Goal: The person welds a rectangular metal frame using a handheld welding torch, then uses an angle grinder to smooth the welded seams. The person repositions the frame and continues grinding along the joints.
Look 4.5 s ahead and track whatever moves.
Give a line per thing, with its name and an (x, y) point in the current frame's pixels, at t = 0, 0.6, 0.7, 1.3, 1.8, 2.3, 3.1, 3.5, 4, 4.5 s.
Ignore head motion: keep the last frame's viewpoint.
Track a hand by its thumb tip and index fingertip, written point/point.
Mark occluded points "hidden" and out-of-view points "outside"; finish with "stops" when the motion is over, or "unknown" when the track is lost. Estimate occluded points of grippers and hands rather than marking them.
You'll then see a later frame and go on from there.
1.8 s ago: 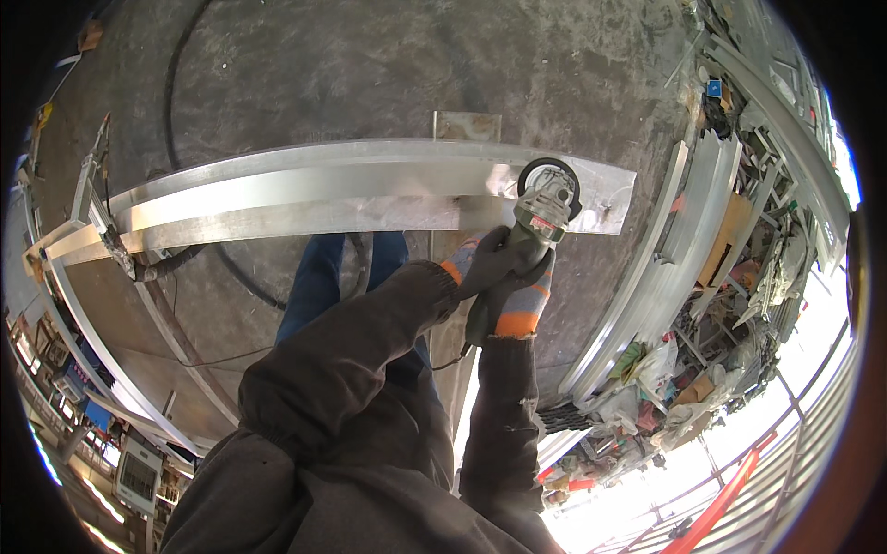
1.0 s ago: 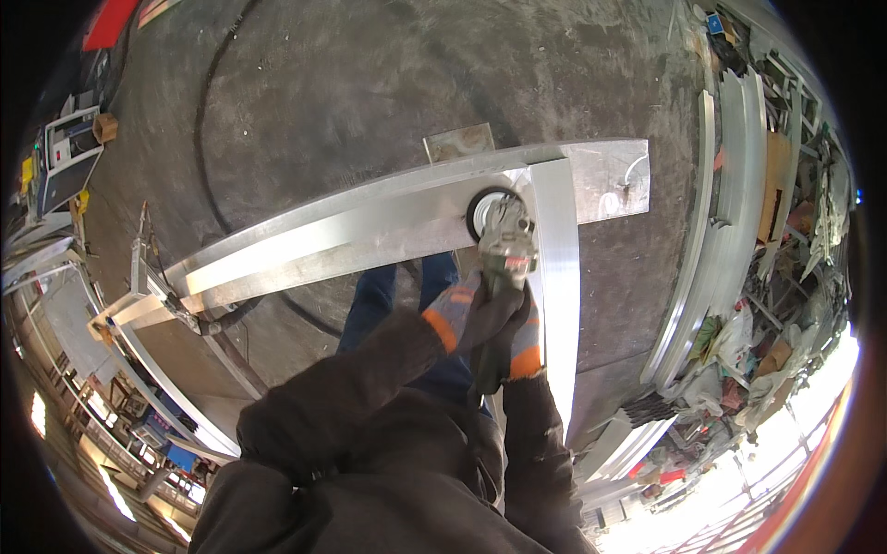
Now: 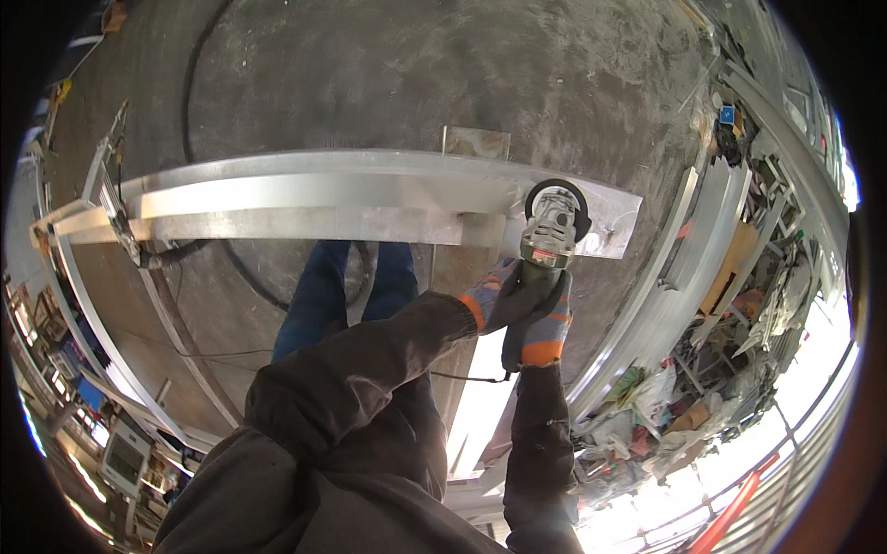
green and silver corded angle grinder: (542, 266) (538, 272) (545, 267) (541, 271) (549, 270) (549, 263) (499, 278) (500, 287) (510, 269) (505, 280)
left hand: (550, 286)/(550, 276) (544, 289)/(549, 279) (546, 287)/(550, 279) (544, 290)/(550, 280) (554, 279)/(555, 271) (554, 275)/(556, 267) (512, 305)/(514, 297) (509, 302)/(511, 293) (506, 300)/(509, 289) (519, 299)/(522, 290)
right hand: (562, 276)/(537, 261) (566, 275)/(538, 262) (566, 272)/(537, 259) (558, 276)/(538, 265) (563, 269)/(542, 259) (567, 266)/(546, 255) (495, 291)/(493, 278) (503, 290)/(495, 275) (505, 289)/(501, 272) (504, 286)/(504, 276)

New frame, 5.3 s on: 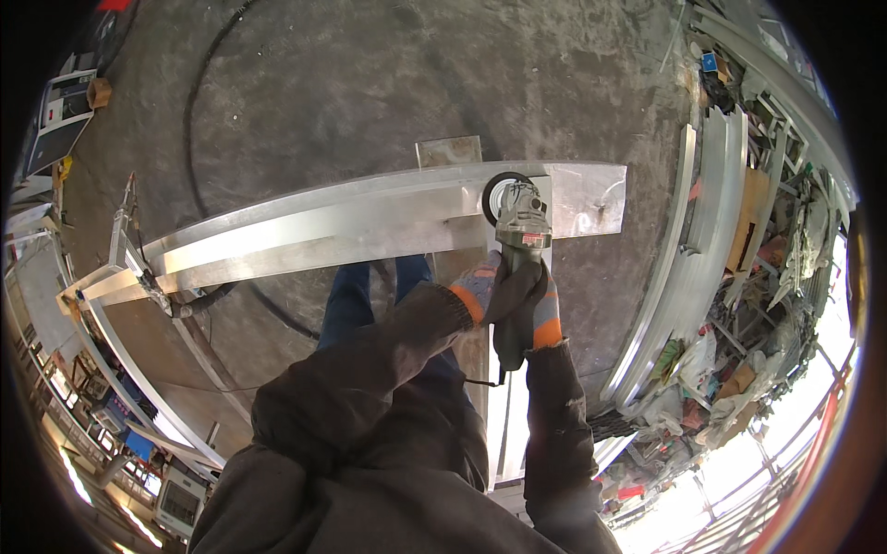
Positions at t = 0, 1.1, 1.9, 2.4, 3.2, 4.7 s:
green and silver corded angle grinder: (521, 255) (516, 264) (442, 262) (419, 252) (463, 280) (483, 279)
left hand: (532, 283)/(529, 274) (514, 269)/(514, 279) (446, 296)/(436, 278) (418, 280)/(407, 259) (459, 294)/(448, 285) (478, 289)/(465, 285)
right hand: (504, 277)/(507, 264) (498, 275)/(505, 278) (420, 284)/(429, 271) (411, 265)/(409, 246) (428, 280)/(458, 288) (455, 286)/(469, 287)

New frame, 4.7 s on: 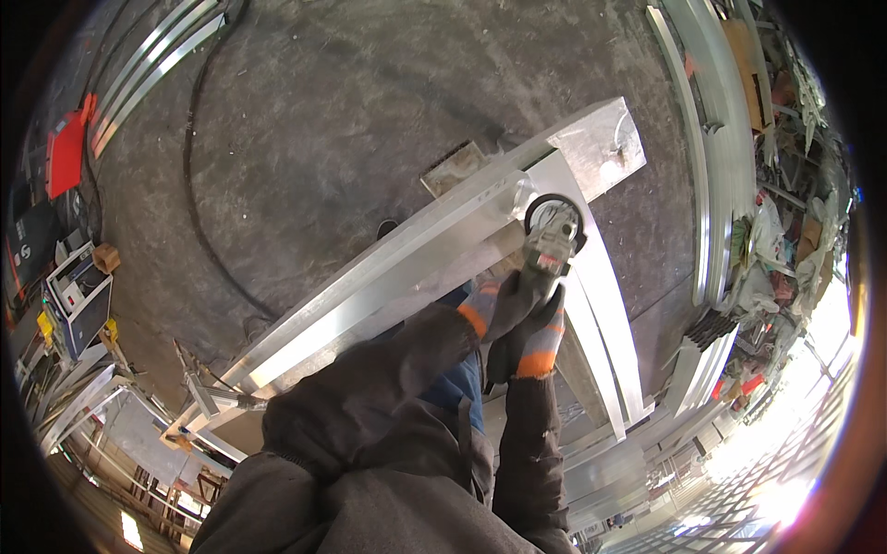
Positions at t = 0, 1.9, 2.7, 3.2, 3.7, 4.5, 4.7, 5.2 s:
green and silver corded angle grinder: (541, 273) (491, 295) (593, 310) (567, 277) (558, 249) (557, 257) (559, 254) (566, 242)
left hand: (539, 288)/(527, 284) (509, 314)/(500, 304) (511, 241)/(529, 196) (537, 290)/(529, 259) (570, 265)/(563, 245) (572, 270)/(571, 258) (568, 263)/(568, 253) (573, 267)/(572, 250)
right hand: (518, 292)/(531, 284) (488, 305)/(486, 286) (566, 327)/(571, 319) (539, 298)/(556, 283) (559, 261)/(556, 253) (563, 268)/(564, 260) (560, 265)/(564, 256) (551, 268)/(564, 256)

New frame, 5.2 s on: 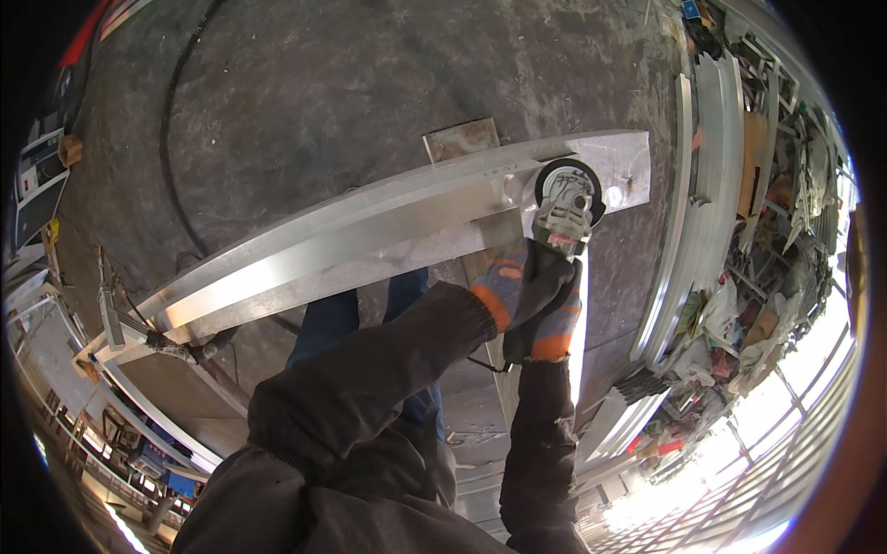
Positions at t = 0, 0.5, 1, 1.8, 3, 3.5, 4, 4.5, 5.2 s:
green and silver corded angle grinder: (554, 252) (526, 282) (500, 289) (522, 244) (567, 419) (565, 327) (545, 252) (541, 245) (548, 238)
left hand: (559, 278)/(558, 262) (542, 303)/(533, 285) (526, 311)/(528, 299) (542, 281)/(530, 275) (524, 230)/(539, 181) (529, 320)/(522, 296) (542, 270)/(526, 261) (546, 264)/(531, 259) (554, 254)/(535, 257)
right hand: (531, 275)/(544, 268) (504, 292)/(522, 284) (504, 294)/(505, 273) (497, 276)/(502, 261) (550, 430)/(549, 419) (539, 339)/(552, 321) (538, 261)/(524, 261) (523, 254)/(523, 254) (521, 251)/(528, 249)

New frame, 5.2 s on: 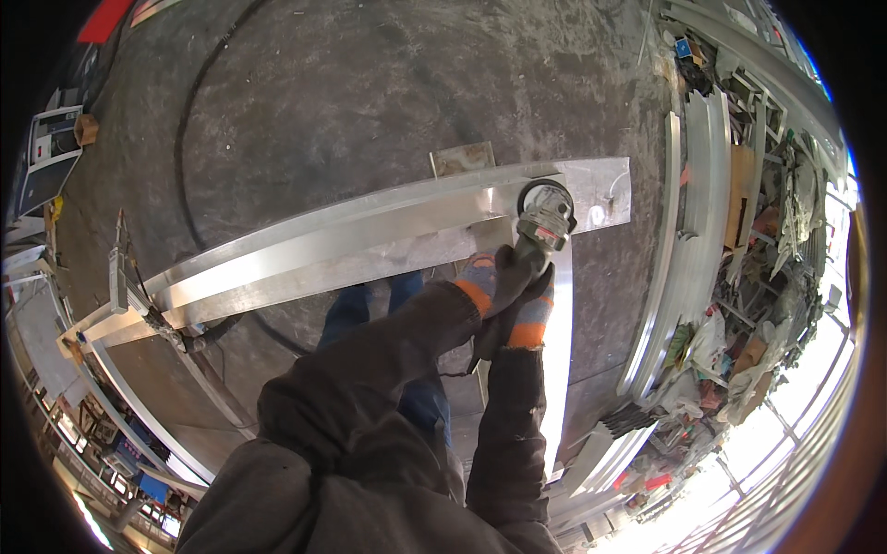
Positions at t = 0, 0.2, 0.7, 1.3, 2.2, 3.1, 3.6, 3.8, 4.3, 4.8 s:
green and silver corded angle grinder: (535, 249) (541, 248) (514, 255) (509, 262) (472, 277) (491, 330) (494, 422) (477, 451) (424, 488) (346, 494)
left hand: (539, 257)/(523, 265) (544, 267)/(520, 265) (520, 262)/(511, 268) (513, 273)/(503, 276) (500, 284)/(485, 278) (476, 370)/(472, 344) (411, 459)/(425, 437) outside unknown
right hand: (510, 262)/(517, 263) (533, 260)/(524, 260) (502, 275)/(503, 277) (508, 282)/(503, 278) (468, 281)/(473, 269) (475, 339)/(478, 329) (486, 422)/(491, 406) (482, 450)/(480, 435) (435, 486)/(427, 476) (417, 518)/(416, 507)

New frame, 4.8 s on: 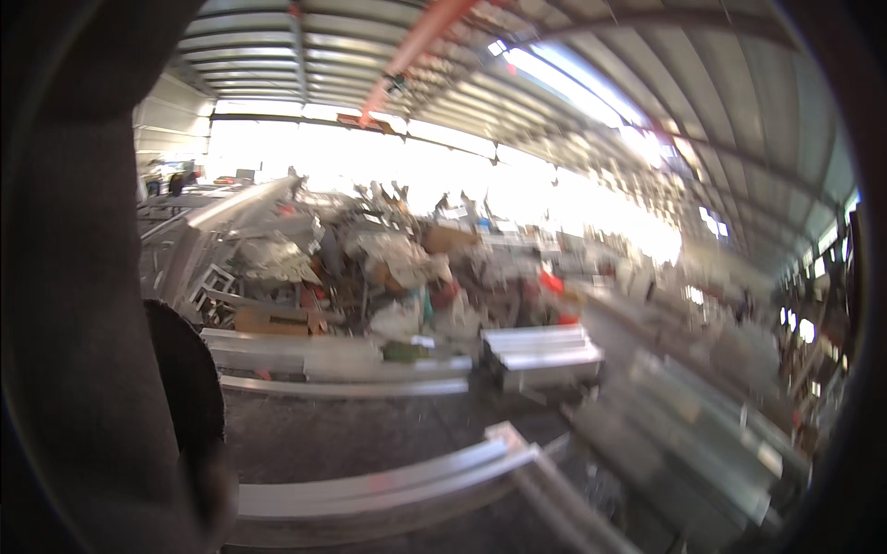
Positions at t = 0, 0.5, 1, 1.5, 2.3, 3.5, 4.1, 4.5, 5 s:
left hand: (281, 426)/(278, 351) (419, 516)/(456, 452) outside outside unknown

